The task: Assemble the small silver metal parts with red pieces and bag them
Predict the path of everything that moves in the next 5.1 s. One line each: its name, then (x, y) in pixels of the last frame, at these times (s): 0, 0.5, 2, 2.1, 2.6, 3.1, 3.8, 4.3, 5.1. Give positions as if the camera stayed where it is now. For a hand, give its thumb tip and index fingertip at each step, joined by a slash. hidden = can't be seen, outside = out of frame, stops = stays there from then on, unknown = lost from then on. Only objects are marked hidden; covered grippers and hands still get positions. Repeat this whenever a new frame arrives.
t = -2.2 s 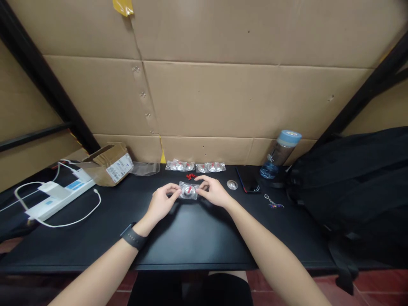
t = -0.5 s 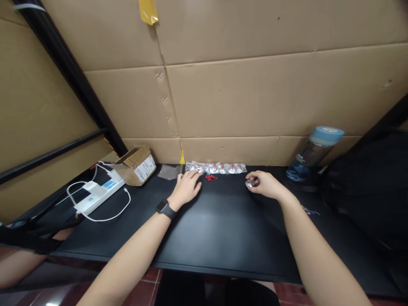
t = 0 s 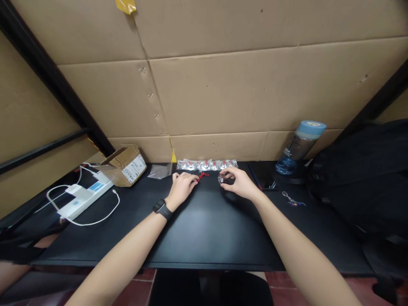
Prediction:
round silver metal disc: (222, 178) (210, 184) (203, 183) (204, 183) (204, 184) (203, 185) (202, 185) (203, 185) (206, 187)
right hand: (224, 185)/(221, 176) (213, 192)/(209, 180) (203, 191)/(207, 183) (204, 191)/(208, 182) (204, 192)/(207, 183) (203, 193)/(207, 184) (203, 193)/(207, 185) (204, 189)/(204, 188) (205, 187)/(209, 185)

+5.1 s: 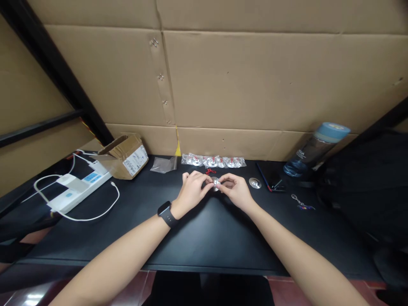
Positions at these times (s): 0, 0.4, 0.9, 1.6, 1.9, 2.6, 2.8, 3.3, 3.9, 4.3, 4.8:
round silver metal disc: (216, 184) (215, 183) (190, 180) stops
round silver metal disc: (255, 183) (255, 183) (255, 183) (254, 183) (253, 184) (217, 185) stops
small red piece: (216, 182) (213, 183) (204, 182) (192, 180) (192, 180) hidden hidden hidden hidden hidden hidden
small red piece: hidden hidden (211, 171) (224, 190) (217, 193) (211, 180) (212, 180) (213, 178) (213, 181) stops
left hand: (214, 184)/(213, 184) (209, 182)/(209, 185) (188, 174)/(188, 177) (220, 199)/(224, 192) (217, 194)/(218, 193) (218, 187)/(215, 183) (218, 185)/(215, 183) (217, 184)/(215, 181) (217, 185)/(216, 186) (214, 185)/(215, 185) (213, 186)/(215, 188)
right hand: (216, 185)/(219, 183) (217, 184)/(217, 182) (217, 179)/(211, 172) (254, 188)/(247, 177) (254, 189)/(250, 179) (220, 193)/(217, 181) (219, 193)/(218, 182) (219, 192)/(219, 180) (219, 193)/(219, 182) (216, 193)/(220, 182) (215, 195)/(218, 183)

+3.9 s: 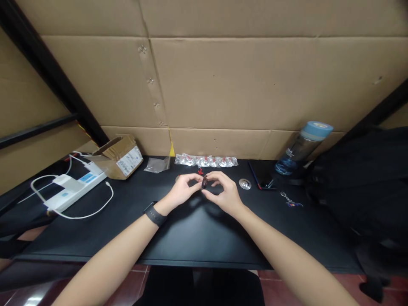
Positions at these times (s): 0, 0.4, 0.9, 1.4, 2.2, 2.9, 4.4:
round silver metal disc: (178, 178) (178, 178) (178, 178) (178, 178) (184, 178) (194, 178) (212, 175)
round silver metal disc: (204, 182) (205, 183) (205, 184) (203, 184) (206, 187) (217, 189) (212, 176)
small red piece: hidden hidden hidden hidden hidden (192, 176) (206, 175)
small red piece: (202, 179) (202, 181) (203, 182) (205, 181) (210, 184) (220, 186) (217, 176)
left hand: (205, 184)/(205, 184) (203, 183)/(204, 184) (202, 185)/(204, 186) (205, 182)/(207, 185) (193, 178)/(194, 171) (191, 176)/(192, 178) (171, 168)/(164, 160)
right hand: (206, 191)/(206, 181) (204, 191)/(208, 180) (203, 193)/(206, 182) (209, 183)/(206, 183) (214, 181)/(210, 182) (223, 187)/(222, 190) (219, 171)/(214, 169)

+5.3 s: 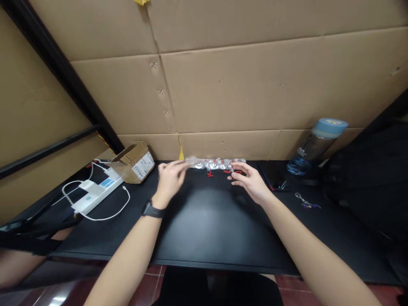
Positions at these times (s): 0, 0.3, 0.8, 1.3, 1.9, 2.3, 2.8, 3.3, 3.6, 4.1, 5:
round silver metal disc: (231, 172) (236, 185) (239, 191) (237, 191) (229, 187) (225, 182) (220, 182) (223, 195) (225, 197) (220, 211) (218, 220)
round silver metal disc: (233, 172) (239, 185) (240, 191) (239, 191) (230, 187) (228, 181) (223, 183) (225, 190) (227, 195) (224, 208) (221, 214)
small red piece: (238, 172) (241, 184) (240, 186) (238, 187) (231, 183) hidden hidden hidden hidden hidden hidden
small clear plastic bag: (189, 162) (221, 186) (224, 185) (223, 185) (219, 182) (217, 181) (218, 185) (219, 196) (222, 202) (222, 215) (220, 217)
left hand: (184, 169)/(190, 165) (223, 204)/(230, 198) (226, 210)/(234, 202) (225, 210)/(232, 203) (220, 208)/(230, 203) (215, 202)/(223, 200) (216, 205)/(226, 202) (213, 219)/(226, 218) (214, 233)/(229, 231) (207, 219)/(214, 202) (210, 213)/(213, 213)
right hand: (233, 174)/(232, 165) (238, 191)/(233, 183) (239, 198)/(239, 191) (237, 198)/(235, 192) (230, 192)/(231, 185) (222, 188)/(226, 180) (224, 190)/(226, 183) (228, 199)/(219, 187) (230, 201)/(229, 189) (239, 206)/(230, 202) (229, 210)/(228, 210)

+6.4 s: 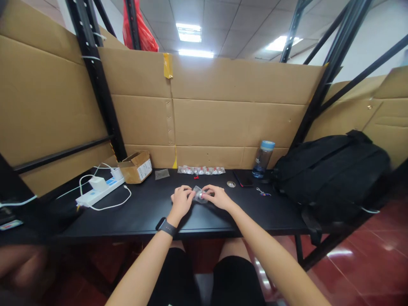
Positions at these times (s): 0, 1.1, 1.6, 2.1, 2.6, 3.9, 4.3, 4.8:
round silver metal disc: (199, 196) (213, 177) stops
round silver metal disc: (202, 196) (217, 178) stops
round silver metal disc: (231, 184) (229, 185) (229, 185) (220, 183) (204, 177) (206, 179) stops
small red piece: (196, 178) hidden (194, 178) (201, 180) (200, 179) (204, 181) stops
small clear plastic bag: (200, 196) (215, 177) stops
left hand: (194, 193)/(195, 197) (196, 180)/(198, 180) (196, 180)/(197, 181) (201, 182)/(201, 181) (200, 181)/(201, 180) (202, 182)/(204, 184) (206, 183)/(205, 179) (204, 181)/(201, 178)
right hand: (203, 197)/(202, 193) (229, 190)/(226, 185) (227, 191)/(224, 181) (219, 190)/(217, 180) (203, 184)/(204, 176) (205, 184)/(205, 184) stops

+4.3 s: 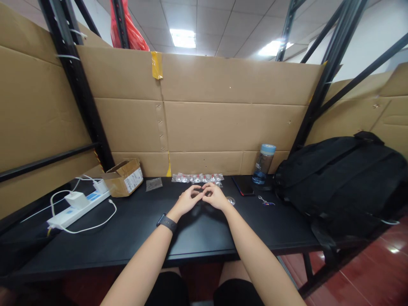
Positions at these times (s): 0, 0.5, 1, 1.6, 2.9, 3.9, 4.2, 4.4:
round silver metal disc: (231, 201) (231, 201) (231, 201) (231, 201) (222, 199) (200, 188) stops
left hand: (202, 194)/(202, 189) (201, 191)/(197, 188) (202, 193)/(198, 190) (188, 195)/(194, 189) (195, 192)/(195, 191) (200, 188)/(202, 190) stops
right hand: (202, 198)/(202, 198) (201, 195)/(201, 195) (201, 195)/(202, 196) (208, 197)/(207, 198) (223, 205)/(219, 198) (199, 197)/(202, 184) stops

